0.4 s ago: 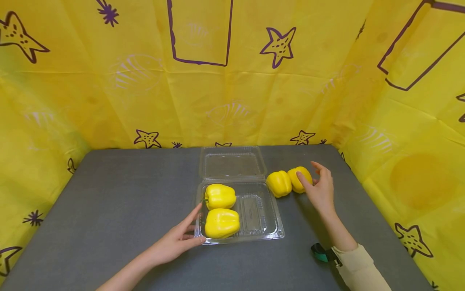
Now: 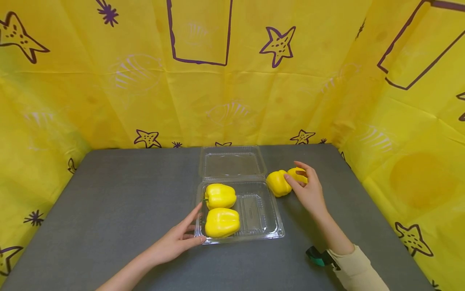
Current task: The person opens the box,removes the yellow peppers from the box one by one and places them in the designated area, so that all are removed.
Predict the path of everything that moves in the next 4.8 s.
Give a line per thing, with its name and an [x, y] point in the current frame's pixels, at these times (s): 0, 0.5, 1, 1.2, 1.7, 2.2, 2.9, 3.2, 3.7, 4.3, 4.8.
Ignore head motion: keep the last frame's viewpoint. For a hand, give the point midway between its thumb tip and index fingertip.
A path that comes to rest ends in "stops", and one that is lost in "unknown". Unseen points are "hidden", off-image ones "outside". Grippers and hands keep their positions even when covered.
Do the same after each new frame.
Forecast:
right hand: [289, 169] [267, 181] [243, 206] [238, 213] [232, 220] [228, 223] stops

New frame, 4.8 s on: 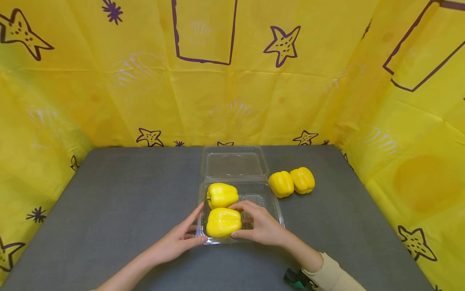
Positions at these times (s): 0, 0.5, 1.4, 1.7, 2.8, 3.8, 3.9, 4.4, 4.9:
yellow bell pepper: [224, 222] [225, 223] [225, 223] [226, 222] [233, 217] [262, 190] [266, 188] [280, 181] [299, 175]
right hand: [227, 225] [227, 224] [229, 223] [231, 223] [238, 216] [270, 195] [273, 193] [288, 186] [306, 179]

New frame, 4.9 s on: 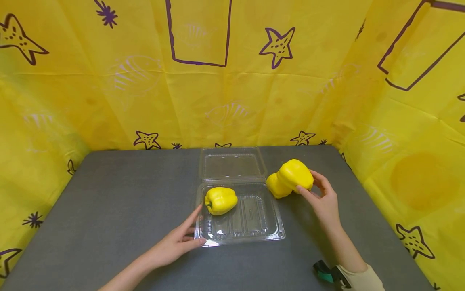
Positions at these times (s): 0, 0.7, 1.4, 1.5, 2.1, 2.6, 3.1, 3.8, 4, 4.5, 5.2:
yellow bell pepper: [296, 175] [318, 171] [325, 174] [324, 176] [321, 177] stops
right hand: [303, 180] [326, 176] [331, 179] [330, 180] [325, 180] [324, 181] [323, 183] [332, 180] [333, 178] [312, 173] [278, 179]

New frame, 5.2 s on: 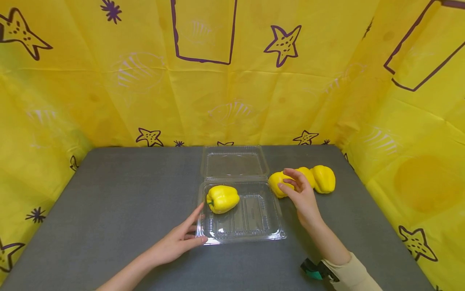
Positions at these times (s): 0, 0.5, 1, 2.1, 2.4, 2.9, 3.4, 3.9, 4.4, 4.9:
left hand: [201, 221] [202, 222] [202, 222] [202, 221] [202, 222] [202, 222] [202, 220] [202, 209] stops
right hand: [281, 178] [265, 184] [253, 190] [234, 200] [230, 199] [230, 201] stops

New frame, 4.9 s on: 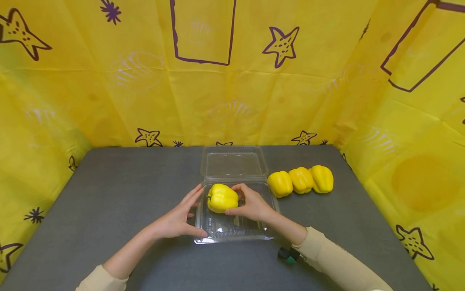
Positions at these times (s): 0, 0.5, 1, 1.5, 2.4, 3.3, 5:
yellow bell pepper: [223, 198] [238, 188] [264, 183] [283, 181] [317, 177] [346, 177] [346, 181]
right hand: [226, 202] [241, 194] [268, 190] [289, 187] [324, 183] [354, 184] [351, 187]

